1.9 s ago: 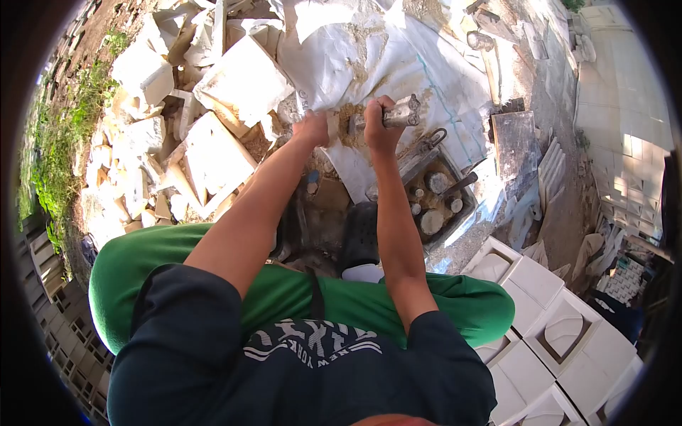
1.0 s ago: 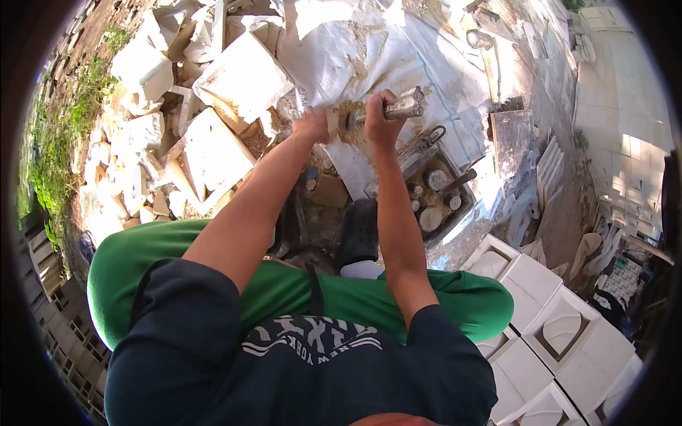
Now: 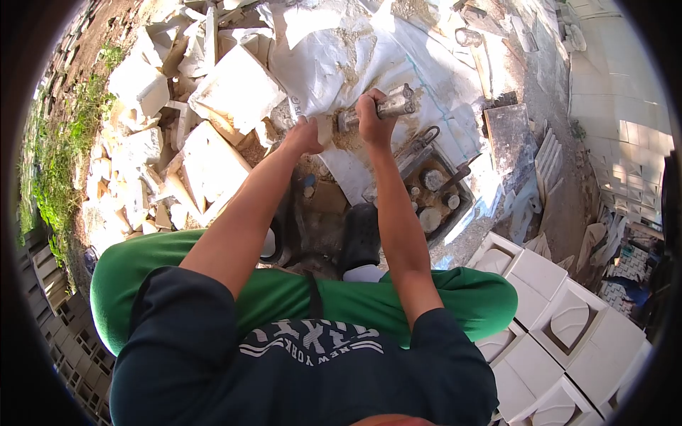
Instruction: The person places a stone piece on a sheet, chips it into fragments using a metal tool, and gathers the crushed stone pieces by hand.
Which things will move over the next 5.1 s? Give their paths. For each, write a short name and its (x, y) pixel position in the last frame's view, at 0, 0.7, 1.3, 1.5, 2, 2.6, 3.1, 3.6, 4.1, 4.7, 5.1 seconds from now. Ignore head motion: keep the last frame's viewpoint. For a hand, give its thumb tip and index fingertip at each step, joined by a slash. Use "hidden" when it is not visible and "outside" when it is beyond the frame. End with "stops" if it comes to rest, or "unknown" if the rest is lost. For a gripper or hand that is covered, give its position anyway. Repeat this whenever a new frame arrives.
metal tamping tool: (377, 110) (428, 127) (392, 114) (415, 114) (401, 106) (395, 107) (393, 106) (370, 113) (381, 125) (383, 120) (383, 109)
left hand: (322, 146)/(312, 120) (335, 156)/(328, 130) (323, 156)/(316, 130) (320, 155)/(314, 125) (320, 152)/(309, 122) (307, 141)/(307, 134) (310, 139)/(309, 138) (308, 138)/(309, 139) (311, 137)/(311, 138) (310, 142)/(313, 143) (311, 145)/(312, 139)
right hand: (364, 93)/(367, 106) (419, 108)/(426, 129) (382, 98)/(390, 114) (402, 94)/(409, 113) (384, 90)/(389, 108) (380, 87)/(385, 106) (373, 89)/(379, 105) (356, 100)/(361, 115) (373, 107)/(375, 120) (372, 103)/(376, 119) (378, 94)/(380, 106)

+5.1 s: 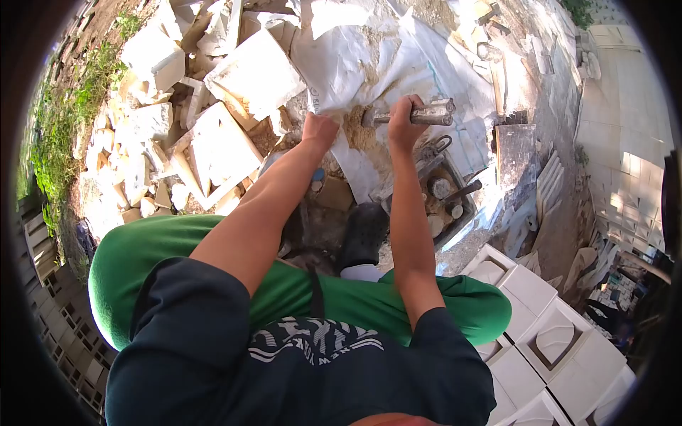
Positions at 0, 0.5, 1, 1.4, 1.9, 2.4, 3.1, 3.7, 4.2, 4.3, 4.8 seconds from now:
metal tamping tool: (407, 115) (394, 108) (403, 116) (399, 115) (407, 116) (397, 118) (426, 117) (416, 119) (405, 116) (397, 112) (400, 113)
right hand: (405, 100)/(405, 112) (389, 88)/(390, 102) (394, 100)/(395, 113) (388, 102)/(390, 117) (393, 99)/(397, 114) (381, 104)/(387, 120) (407, 98)/(411, 115) (396, 103)/(398, 118) (385, 102)/(388, 116) (380, 98)/(385, 111) (383, 100)/(389, 114)

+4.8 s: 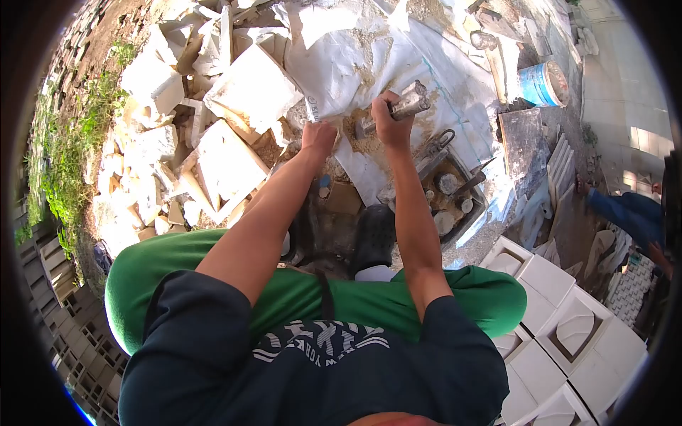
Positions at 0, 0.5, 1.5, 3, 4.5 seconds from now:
metal tamping tool: (393, 112) (398, 112) (425, 127) (398, 120) (403, 118)
left hand: (329, 153)/(325, 144) (327, 145)/(327, 141) (327, 149)/(326, 138) (326, 138)/(328, 140) (329, 152)/(327, 141)
right hand: (375, 101)/(382, 114) (377, 104)/(383, 118) (413, 111)/(418, 127) (387, 108)/(392, 121) (385, 107)/(387, 121)

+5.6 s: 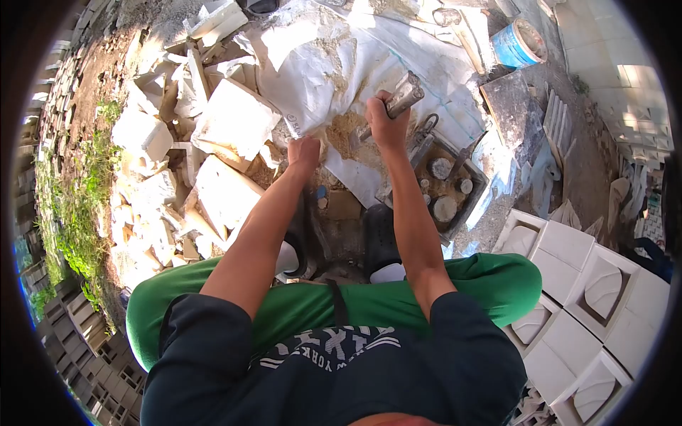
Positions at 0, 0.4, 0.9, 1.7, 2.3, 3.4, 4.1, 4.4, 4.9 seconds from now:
metal tamping tool: (391, 110) (371, 113) (361, 110) (395, 108) (367, 120) (379, 118) (367, 115) (384, 116) (389, 111)
right hand: (371, 98)/(379, 114) (354, 103)/(358, 117) (344, 107)/(349, 119) (362, 100)/(366, 114) (352, 109)/(363, 123) (369, 101)/(375, 114) (376, 79)/(376, 92) (396, 80)/(403, 105) (407, 71)/(410, 96)

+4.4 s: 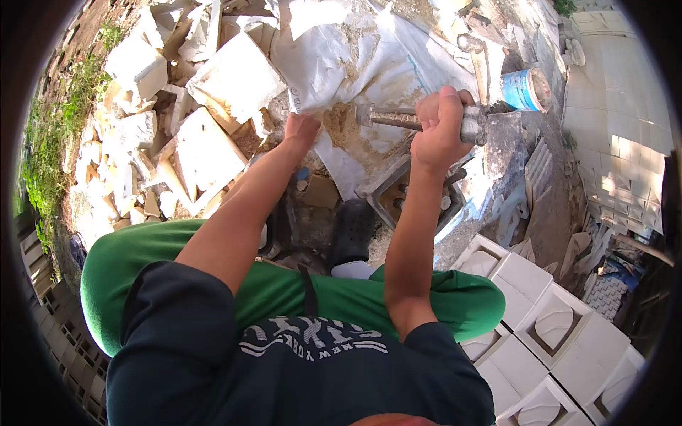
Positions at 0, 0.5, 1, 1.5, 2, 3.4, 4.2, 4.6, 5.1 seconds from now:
metal tamping tool: (423, 119) (428, 117) (424, 120) (420, 127) (418, 122) (421, 117) (400, 110) (433, 118) (431, 121)
right hand: (447, 91)/(444, 116) (458, 87)/(453, 110) (446, 97)/(441, 116) (449, 106)/(438, 122) (433, 103)/(427, 120) (427, 92)/(423, 107) (398, 92)/(395, 110) (439, 88)/(433, 106) (448, 93)/(440, 108)

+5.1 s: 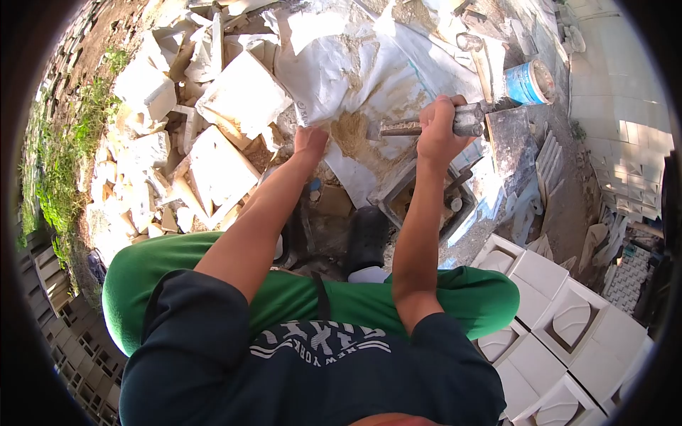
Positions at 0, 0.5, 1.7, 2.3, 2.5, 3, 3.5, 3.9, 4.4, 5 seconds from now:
metal tamping tool: (428, 125) (431, 128) (385, 112) (386, 120) (415, 128) (398, 118) (394, 124) (369, 123) (426, 171) (430, 190)
small beige stone piece: (321, 130) (321, 129) (319, 130) (319, 130) (318, 130) (318, 129) (318, 130) (318, 131) (305, 136) (304, 140)
left hand: (319, 152)/(318, 143) (318, 148)/(318, 142) (318, 152)/(316, 145) (317, 152)/(315, 148) (316, 151)/(316, 146) (315, 148)/(316, 145) (314, 146)/(314, 143) (318, 152)/(313, 144) (317, 151)/(311, 128) (361, 145)/(354, 122)
right hand: (442, 96)/(436, 111) (448, 102)/(448, 113) (378, 93)/(383, 115) (380, 101)/(381, 120) (416, 101)/(413, 120) (402, 86)/(404, 106) (401, 99)/(408, 116) (369, 101)/(374, 112) (444, 154)/(446, 159) (447, 188)/(440, 198)

